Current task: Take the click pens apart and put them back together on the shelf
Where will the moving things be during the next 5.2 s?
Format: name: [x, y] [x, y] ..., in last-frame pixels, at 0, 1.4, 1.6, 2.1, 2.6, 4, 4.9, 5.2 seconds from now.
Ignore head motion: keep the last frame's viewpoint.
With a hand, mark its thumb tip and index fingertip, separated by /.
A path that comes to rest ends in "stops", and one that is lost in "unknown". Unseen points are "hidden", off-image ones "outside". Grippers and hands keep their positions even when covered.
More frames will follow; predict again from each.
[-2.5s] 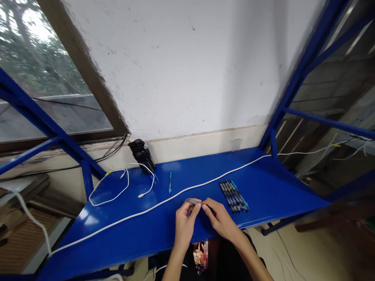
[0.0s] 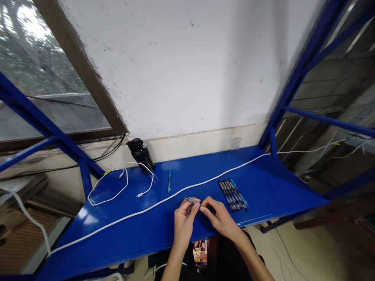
black and grey click pen: [195, 203] [194, 201] [201, 200] [202, 199] [196, 197] [176, 177] stops
left hand: [198, 202]/[200, 202] [193, 197]/[199, 204] [199, 196]/[206, 208] [202, 194]/[207, 207] [194, 195]/[199, 202] [178, 198]/[180, 187] [183, 199]/[183, 187] [183, 199]/[183, 187]
right hand: [201, 207]/[203, 212] [199, 234]/[192, 221] [203, 230]/[190, 216] [201, 226]/[190, 213] [196, 225]/[190, 220] [178, 187]/[174, 183] [222, 201]/[224, 197] [225, 198]/[228, 196]

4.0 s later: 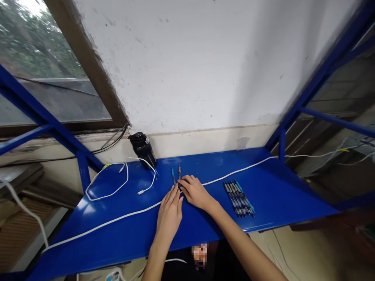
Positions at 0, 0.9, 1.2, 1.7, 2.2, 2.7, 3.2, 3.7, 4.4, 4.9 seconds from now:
black and grey click pen: [231, 200] [231, 200] [231, 197] [235, 197] [235, 197] [213, 192] [201, 203] stops
left hand: [181, 198]/[183, 187] [187, 200]/[187, 187] [187, 200]/[188, 187] [185, 201]/[189, 191] [185, 201]/[189, 193] [192, 201]/[193, 192] [194, 199]/[194, 190] [194, 200]/[195, 199] [195, 201]/[196, 201] [199, 202]/[198, 200]
right hand: [182, 187]/[177, 182] [228, 204]/[230, 200] [232, 202]/[234, 199] [243, 202]/[243, 202] [243, 203]/[241, 202] [220, 202]/[214, 199] [208, 205]/[206, 214] [207, 208]/[204, 215] [208, 208]/[208, 218] [208, 207]/[204, 211]

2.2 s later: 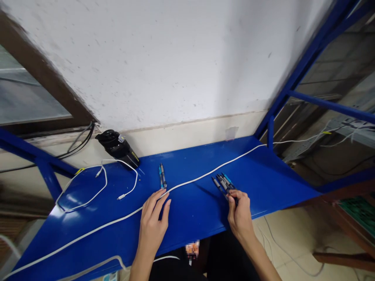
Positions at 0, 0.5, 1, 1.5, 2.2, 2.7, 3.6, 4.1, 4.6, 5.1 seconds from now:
black and grey click pen: [223, 191] [199, 189] [187, 202] [186, 203] [186, 204] [185, 203] [186, 203] [182, 201] [179, 198] [179, 199]
left hand: [168, 203]/[172, 194] [176, 203]/[177, 192] [177, 200]/[179, 189] [178, 201]/[180, 199] [179, 202]/[181, 201] [182, 203]/[183, 200] [184, 202]/[183, 201] [179, 200]/[180, 199] [170, 199]/[171, 194] [169, 199]/[169, 194]
right hand: [231, 198]/[229, 196] [207, 200]/[200, 197] [193, 205]/[192, 214] [192, 209]/[190, 215] [193, 208]/[194, 218] [193, 208]/[190, 211] [192, 208]/[190, 211] [193, 207]/[192, 208] [198, 204]/[187, 198] [197, 204]/[188, 194]

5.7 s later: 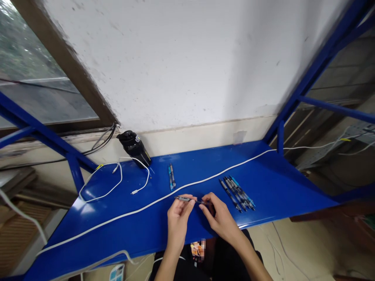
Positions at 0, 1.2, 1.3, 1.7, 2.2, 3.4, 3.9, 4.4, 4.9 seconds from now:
black and grey click pen: [192, 201] [195, 204] [195, 204] [195, 203] [196, 202] [195, 203] [195, 203] [220, 189] [239, 190]
left hand: [193, 200]/[191, 196] [198, 203]/[199, 202] [197, 203]/[199, 203] [197, 203]/[199, 202] [196, 202]/[196, 200] [195, 202]/[197, 201] [195, 201]/[197, 202] [204, 208]/[205, 213] [205, 208]/[207, 211]
right hand: [203, 205]/[203, 203] [201, 208]/[201, 208] [201, 209]/[202, 210] [202, 207]/[200, 212] [201, 208]/[198, 209] [200, 208]/[201, 213] [200, 212]/[199, 210] [234, 179]/[230, 186] [259, 180]/[254, 195]

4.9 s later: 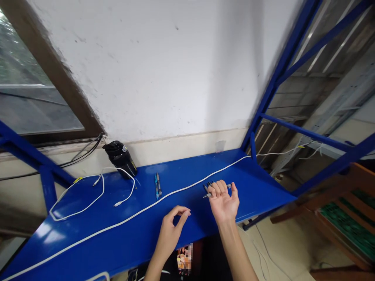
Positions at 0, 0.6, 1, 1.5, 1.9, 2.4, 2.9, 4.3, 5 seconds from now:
black and grey click pen: [217, 190] [214, 192] [180, 175] [166, 184] [163, 183] [158, 185] stops
dark blue click pen: [212, 199] [212, 199] [212, 199] [212, 199] [212, 199] [211, 197] [210, 195] [177, 208] [179, 207]
left hand: [188, 210]/[190, 214] [188, 211]/[190, 214] [187, 210]/[189, 213] [185, 209]/[188, 212] [186, 209]/[189, 212] [186, 207]/[189, 212] [186, 208]/[189, 212] [170, 204]/[175, 199] [174, 206]/[174, 199]
right hand: [232, 181]/[229, 194] [231, 181]/[226, 194] [179, 176]/[175, 174] [159, 199]/[162, 183] [159, 196]/[161, 184] [202, 195]/[203, 191] [214, 197]/[214, 196] [181, 210]/[179, 217] [182, 209]/[181, 215]

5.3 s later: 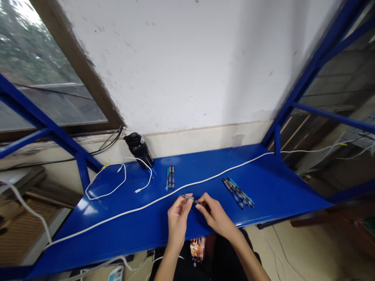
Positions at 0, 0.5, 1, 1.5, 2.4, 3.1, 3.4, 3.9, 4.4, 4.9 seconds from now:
left hand: [191, 199]/[190, 195] [191, 198]/[192, 199] [191, 198]/[192, 199] [191, 198]/[192, 200] [192, 199]/[194, 201] [198, 201]/[199, 201] [189, 195]/[191, 201] [183, 195]/[186, 200] [181, 196]/[184, 199] [188, 197]/[189, 201]
right hand: [198, 204]/[198, 208] [198, 204]/[198, 209] [199, 203]/[195, 205] [198, 205]/[196, 204] [202, 205]/[195, 202] [206, 209]/[200, 205] [210, 204]/[201, 202] [214, 205]/[200, 195] [212, 205]/[199, 196] [205, 208]/[196, 199]

